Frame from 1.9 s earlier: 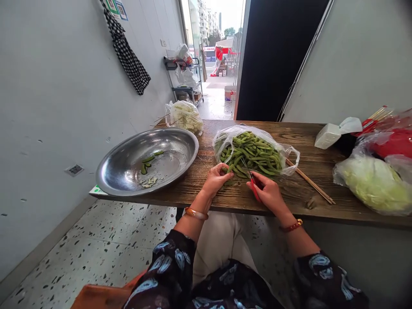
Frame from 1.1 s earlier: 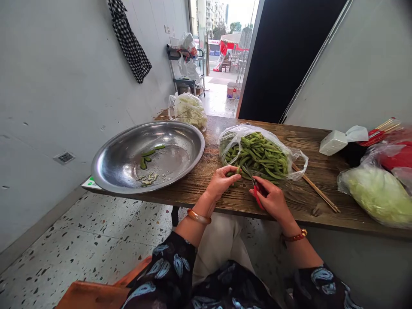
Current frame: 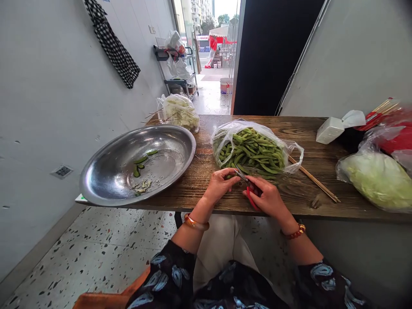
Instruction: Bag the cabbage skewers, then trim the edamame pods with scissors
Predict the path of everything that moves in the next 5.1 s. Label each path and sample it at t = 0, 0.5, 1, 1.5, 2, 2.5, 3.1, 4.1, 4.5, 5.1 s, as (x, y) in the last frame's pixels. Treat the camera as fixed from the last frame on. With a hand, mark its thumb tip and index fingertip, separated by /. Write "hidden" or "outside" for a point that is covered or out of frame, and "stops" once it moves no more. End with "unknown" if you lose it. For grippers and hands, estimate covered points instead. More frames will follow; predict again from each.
red-handled scissors: (248, 188) (248, 188) (247, 189) (247, 187) (255, 183) (252, 187) (251, 184) (248, 186) stops
left hand: (242, 178)/(239, 174) (243, 179)/(242, 180) (243, 180)/(243, 181) (242, 179)/(242, 181) (231, 170)/(227, 169) (239, 175)/(237, 173) (225, 167)/(223, 169) (236, 171)/(235, 173) (244, 179)/(243, 181) (243, 178)/(241, 181)
right hand: (245, 192)/(243, 177) (243, 193)/(243, 177) (245, 192)/(243, 177) (246, 191)/(243, 177) (250, 184)/(252, 171) (248, 188)/(247, 175) (248, 187)/(249, 175) (246, 191)/(244, 177) stops

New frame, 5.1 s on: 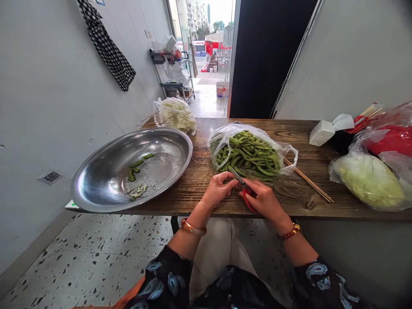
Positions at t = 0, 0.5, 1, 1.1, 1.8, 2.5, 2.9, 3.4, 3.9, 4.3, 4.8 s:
red-handled scissors: (244, 189) (247, 186) (247, 187) (246, 188) (254, 181) (255, 180) (250, 186) (249, 186) (251, 182) (250, 185) (250, 186)
green edamame pod: (229, 180) (227, 170) (233, 177) (233, 178) (208, 180) hidden hidden hidden hidden hidden hidden
green edamame pod: hidden hidden hidden hidden hidden (233, 175) (241, 174) (237, 177) (241, 173) (239, 174) (237, 172)
left hand: (240, 181)/(238, 184) (224, 170)/(220, 171) (238, 179)/(234, 179) (237, 178)/(233, 178) (213, 170)/(213, 167) (236, 175)/(234, 173) (245, 177)/(241, 174) (249, 180)/(245, 180) (240, 172)/(236, 171) (243, 176)/(238, 174) (235, 170)/(233, 170)
right hand: (242, 193)/(240, 179) (243, 190)/(243, 176) (243, 191)/(243, 177) (243, 191)/(243, 177) (250, 184)/(251, 173) (251, 183)/(253, 172) (246, 190)/(245, 176) (246, 190)/(245, 176) (247, 187)/(246, 174) (245, 189)/(245, 175) (247, 187)/(246, 175)

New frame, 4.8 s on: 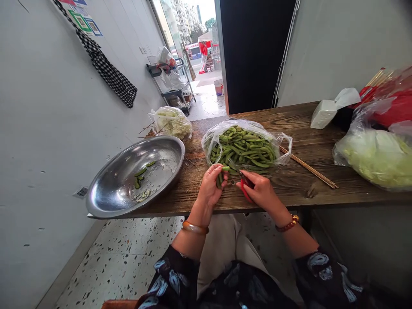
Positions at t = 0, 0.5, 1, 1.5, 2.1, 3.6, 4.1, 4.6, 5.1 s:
red-handled scissors: (242, 181) (252, 173) (249, 175) (241, 181) (241, 180) (246, 176) stops
green edamame pod: hidden hidden (222, 171) (222, 172) (223, 173) (215, 179) hidden hidden hidden
left hand: (223, 168)/(223, 167) (234, 174)/(235, 173) (231, 169)/(230, 171) (231, 171)/(231, 172) (233, 173)/(232, 173) (221, 164)/(220, 166) (228, 169)/(229, 170) (233, 174)/(229, 175) (238, 174)/(235, 174)
right hand: (239, 183)/(237, 171) (246, 175)/(248, 165) (244, 177)/(246, 166) (238, 184)/(237, 171) (238, 184)/(236, 172) (241, 180)/(243, 168) stops

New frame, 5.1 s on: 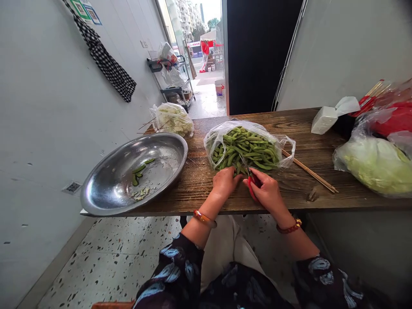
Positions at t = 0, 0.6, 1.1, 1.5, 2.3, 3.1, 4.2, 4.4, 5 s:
green edamame pod: (237, 173) (223, 170) (226, 175) (225, 175) (223, 176) (220, 174) hidden hidden hidden
left hand: (240, 175)/(237, 175) (232, 170)/(229, 169) (237, 175)/(237, 176) (236, 175)/(236, 176) (229, 170)/(226, 171) (220, 165)/(220, 170) (232, 170)/(232, 168) (232, 171)/(232, 170) (233, 171)/(232, 174)
right hand: (245, 180)/(246, 168) (241, 185)/(241, 173) (239, 188)/(239, 174) (239, 187)/(238, 174) (239, 186)/(239, 173) (248, 177)/(250, 168) (244, 181)/(247, 169) (244, 182)/(246, 170) (240, 187)/(239, 175)

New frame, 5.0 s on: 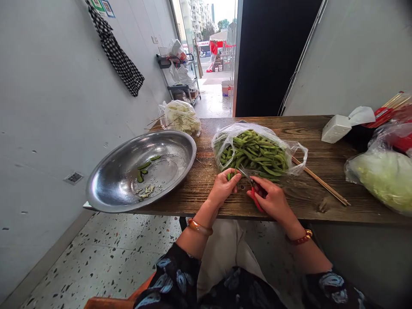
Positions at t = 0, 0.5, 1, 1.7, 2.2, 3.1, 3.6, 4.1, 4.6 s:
red-handled scissors: (252, 188) (251, 188) (250, 187) (250, 189) (251, 189) (257, 185) (266, 178) (265, 179) (262, 158)
green edamame pod: (231, 176) (237, 181) (231, 178) (228, 174) (231, 178) (193, 158) hidden hidden hidden
left hand: (243, 175)/(242, 177) (249, 183)/(250, 183) (244, 178)/(240, 178) (238, 174)/(233, 174) (241, 177)/(237, 179) (208, 154)/(204, 158) (212, 162)/(213, 160) (247, 178)/(249, 178) (250, 150)/(251, 151)
right hand: (250, 192)/(248, 178) (247, 195)/(246, 178) (249, 191)/(247, 178) (246, 194)/(246, 178) (248, 193)/(248, 178) (254, 190)/(254, 177) (262, 181)/(263, 171) (262, 180)/(262, 171) (256, 159)/(257, 149)

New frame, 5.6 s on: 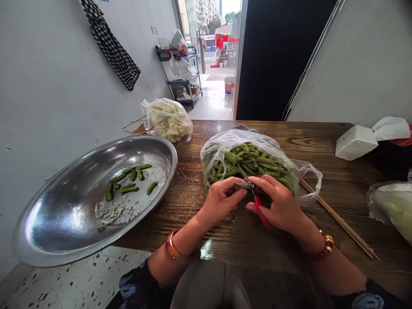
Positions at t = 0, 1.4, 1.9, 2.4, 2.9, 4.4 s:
green edamame pod: (239, 186) (232, 177) (233, 179) (233, 179) (226, 179) (234, 188)
left hand: (248, 192)/(249, 187) (231, 176)/(228, 174) (233, 177)/(231, 176) (231, 177)/(230, 177) (222, 170)/(221, 173) (249, 193)/(248, 192)
right hand: (247, 203)/(247, 180) (251, 196)/(251, 174) (249, 198)/(251, 176) (251, 199)/(250, 179) (253, 197)/(249, 180) (248, 202)/(248, 181)

